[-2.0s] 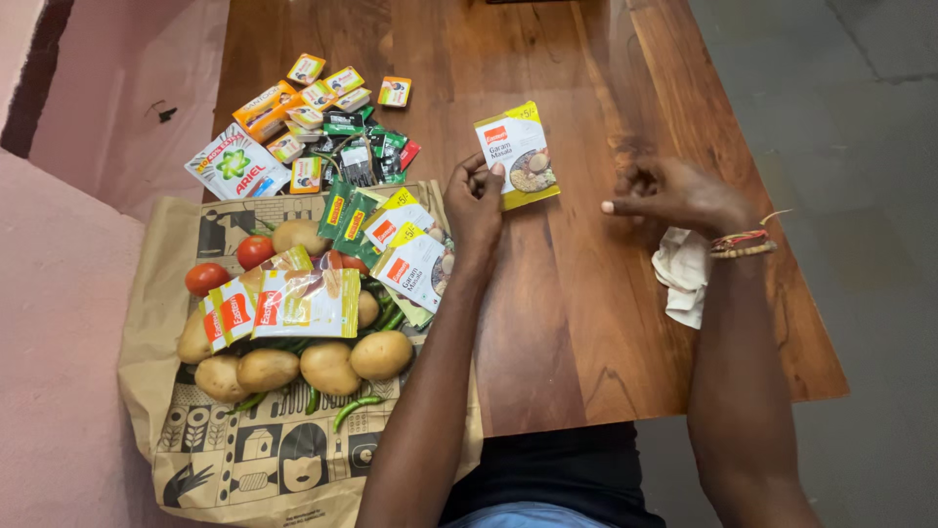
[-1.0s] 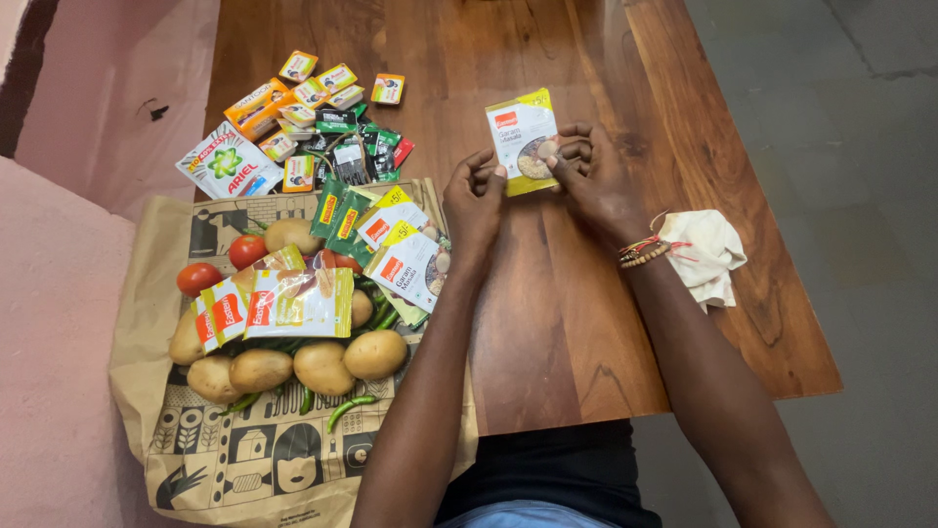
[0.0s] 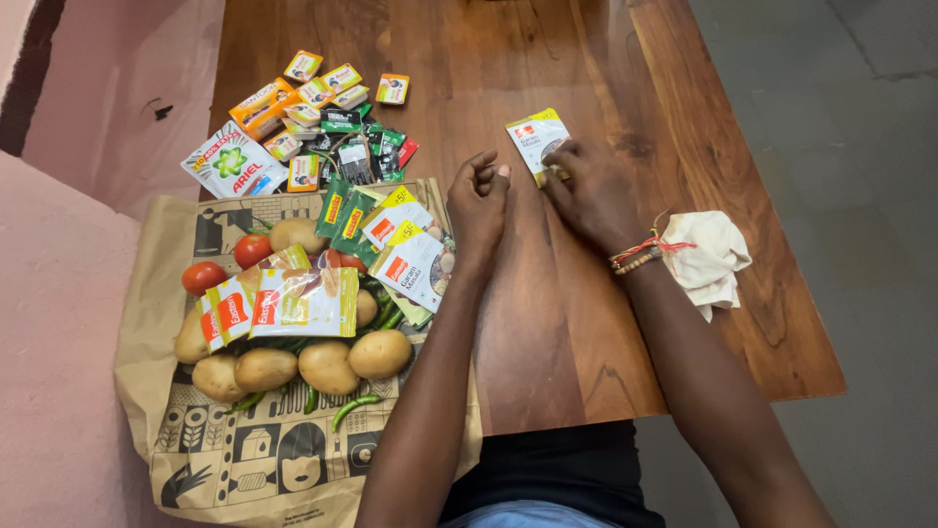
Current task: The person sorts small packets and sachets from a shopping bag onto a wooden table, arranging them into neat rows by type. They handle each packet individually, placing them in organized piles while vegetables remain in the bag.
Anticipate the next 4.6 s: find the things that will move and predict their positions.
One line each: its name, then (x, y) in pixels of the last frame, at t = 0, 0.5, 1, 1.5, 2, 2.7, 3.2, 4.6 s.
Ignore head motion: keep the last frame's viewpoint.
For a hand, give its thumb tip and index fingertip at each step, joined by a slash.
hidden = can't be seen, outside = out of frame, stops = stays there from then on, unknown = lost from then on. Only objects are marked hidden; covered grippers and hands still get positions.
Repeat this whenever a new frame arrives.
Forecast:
white and yellow garam masala packet: (541, 144) (566, 95) (642, 56) (661, 36) (661, 33) (669, 21) stops
right hand: (546, 181)/(551, 166) (546, 141)/(563, 123) (611, 97)/(641, 71) (638, 75)/(659, 55) (636, 71)/(657, 59) (643, 61)/(670, 46) (644, 60)/(671, 50) (642, 65)/(676, 40)

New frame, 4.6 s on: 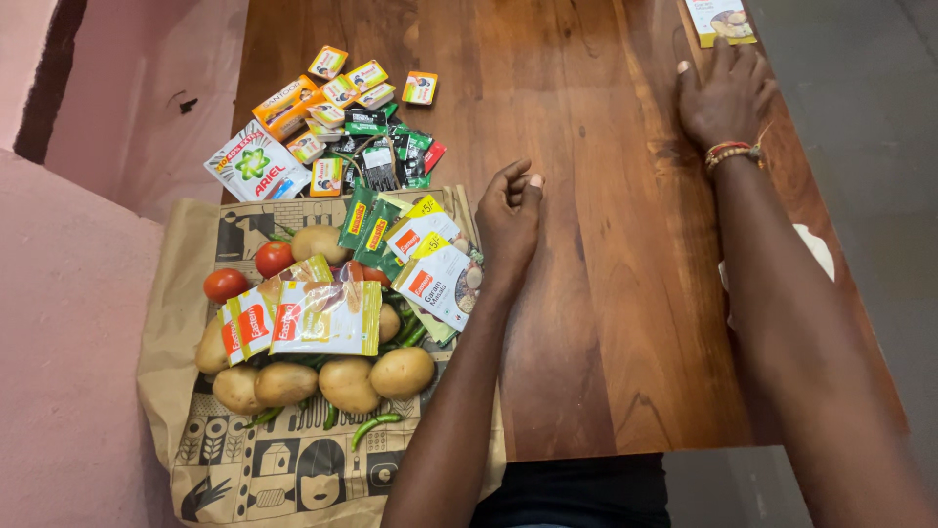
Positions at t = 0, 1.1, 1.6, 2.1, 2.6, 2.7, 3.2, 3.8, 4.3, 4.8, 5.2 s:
white and yellow garam masala packet: (441, 282) (441, 282) (443, 275) (467, 207) (585, 157) (580, 164) (556, 166) stops
left hand: (536, 179)/(527, 163) (568, 215)/(543, 181) (573, 222)/(554, 181) (566, 202)/(548, 168) (523, 168)/(532, 163) (532, 168)/(543, 169) (539, 176)/(536, 172) stops
right hand: (684, 67)/(722, 39) (445, 310)/(442, 222) (452, 266)/(454, 233) (481, 183)/(481, 165) (606, 120)/(621, 95) (596, 124)/(612, 99) (576, 139)/(584, 119) (584, 130)/(583, 123) (586, 125)/(582, 119) stops

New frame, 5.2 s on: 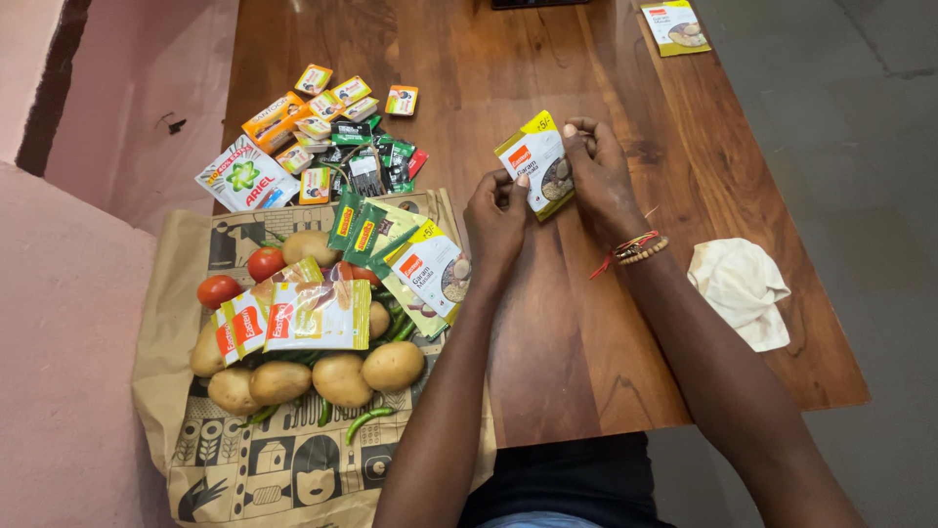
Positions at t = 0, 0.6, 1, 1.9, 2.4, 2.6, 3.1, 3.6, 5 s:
white and yellow garam masala packet: (536, 166) (537, 165) (537, 165) (530, 162) (515, 153) (513, 151) (575, 113) (667, 62) (678, 38)
left hand: (523, 178)/(518, 176) (523, 178)/(519, 176) (523, 178)/(517, 176) (517, 177)/(513, 173) (504, 173)/(503, 173) (502, 174)/(505, 173) (498, 176)/(486, 162) (508, 177)/(496, 166) (512, 176)/(502, 165)
right hand: (568, 130)/(565, 126) (568, 130)/(564, 128) (568, 128)/(564, 126) (551, 148)/(559, 126) (522, 209)/(540, 126) (519, 199)/(541, 127) (561, 156)/(599, 117) (644, 97)/(676, 84) (666, 67)/(690, 53)

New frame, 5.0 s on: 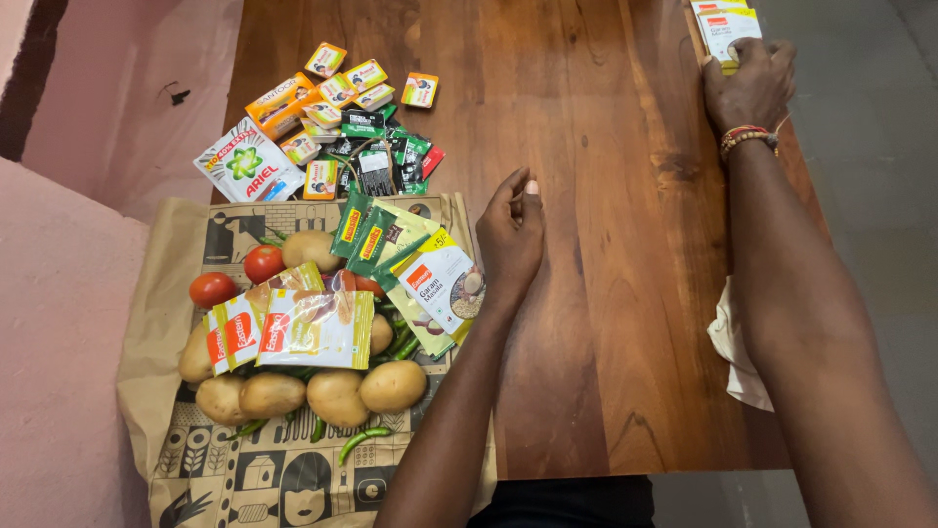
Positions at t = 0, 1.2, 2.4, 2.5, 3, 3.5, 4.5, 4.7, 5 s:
white and yellow garam masala packet: (441, 282) (441, 282) (440, 240) (468, 205) (579, 193) (551, 177) (549, 166) (546, 165) (560, 156)
left hand: (534, 184)/(524, 170) (535, 187)/(525, 172) (554, 216)/(548, 188) (547, 214)/(529, 181) (532, 177)/(549, 189) (529, 179)/(525, 179) (523, 185)/(513, 162) stops
right hand: (710, 67)/(738, 53) (639, 44)/(685, 10) (462, 221)/(458, 206) (497, 186)/(486, 179) (603, 157)/(597, 150) (559, 201)/(590, 151) (545, 223)/(583, 157) (545, 225)/(577, 163) (557, 214)/(589, 152)

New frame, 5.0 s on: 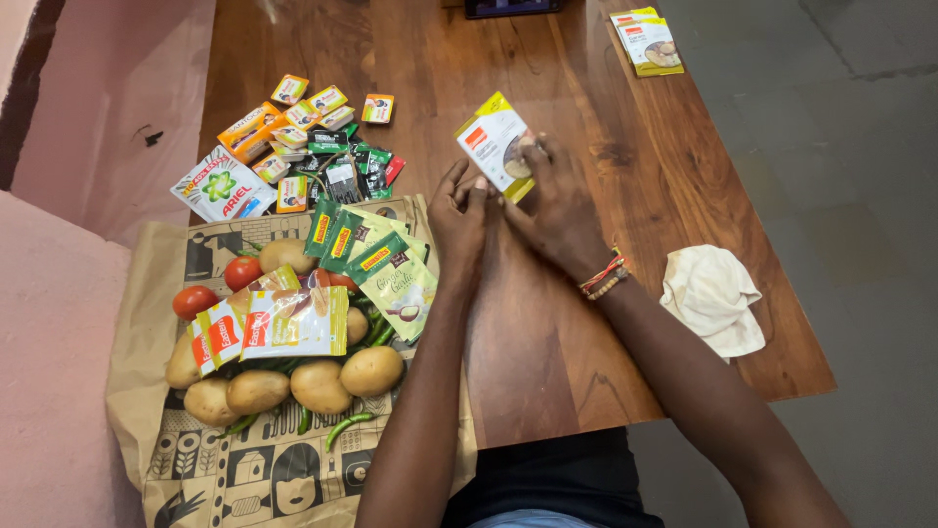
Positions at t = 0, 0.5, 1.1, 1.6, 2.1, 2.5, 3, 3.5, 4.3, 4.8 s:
white and yellow garam masala packet: (500, 145) (583, 84) (666, 59) (660, 52) (656, 50) (655, 51) (651, 60) stops
green ginger garlic paste sachet: (394, 285) (394, 285) (394, 285) (394, 285) (394, 285) (394, 285) (394, 285) (394, 285) (386, 289) (490, 179)
left hand: (482, 182)/(467, 158) (481, 180)/(469, 163) (479, 179)/(469, 163) (481, 179)/(471, 163) (480, 178)/(471, 163) (480, 178)/(471, 163) (480, 184)/(473, 167) (496, 198)/(479, 172) (497, 192)/(484, 175) (426, 175)/(465, 174)
right hand: (507, 201)/(527, 142) (570, 125)/(601, 95) (651, 96)/(673, 73) (641, 86)/(665, 69) (639, 84)/(665, 68) (639, 85)/(678, 60) (572, 70)/(615, 33) (389, 277)/(372, 220) (388, 281)/(382, 251) (500, 128)/(504, 117)

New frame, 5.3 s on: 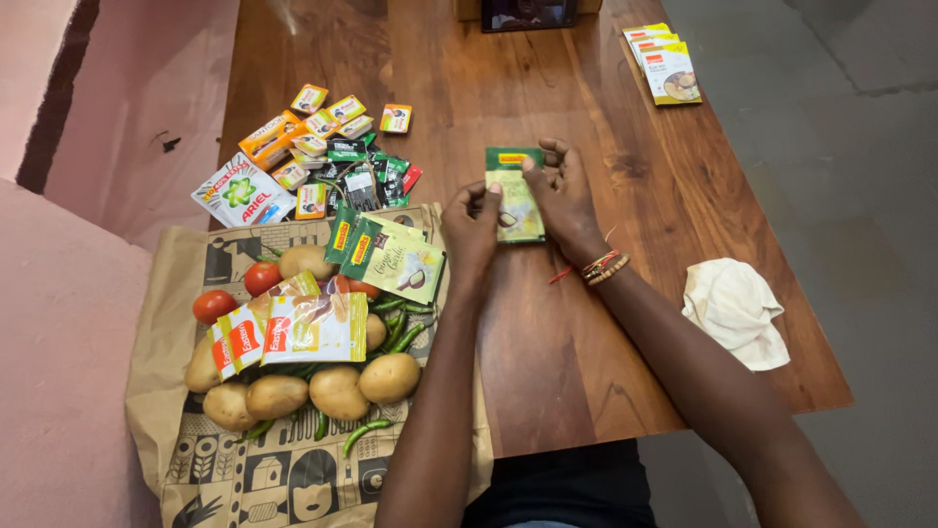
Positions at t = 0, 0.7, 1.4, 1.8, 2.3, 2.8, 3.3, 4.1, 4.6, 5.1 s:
green ginger garlic paste sachet: (514, 195) (483, 168) (507, 172) (541, 147) (576, 113) (599, 74) (601, 65) (604, 50) (603, 50) (600, 58)
left hand: (496, 186)/(498, 184) (469, 181)/(470, 173) (493, 192)/(481, 173) (490, 191)/(481, 179) (495, 191)/(487, 179) (493, 189)/(488, 177) (496, 193)/(491, 181) stops
right hand: (526, 165)/(541, 143) (489, 224)/(506, 166) (512, 201)/(528, 168) (543, 184)/(555, 167) (555, 156)/(575, 134) (567, 116)/(590, 97) (567, 107)/(587, 92) (570, 94)/(596, 75) (571, 93)/(599, 67) (554, 123)/(574, 98)

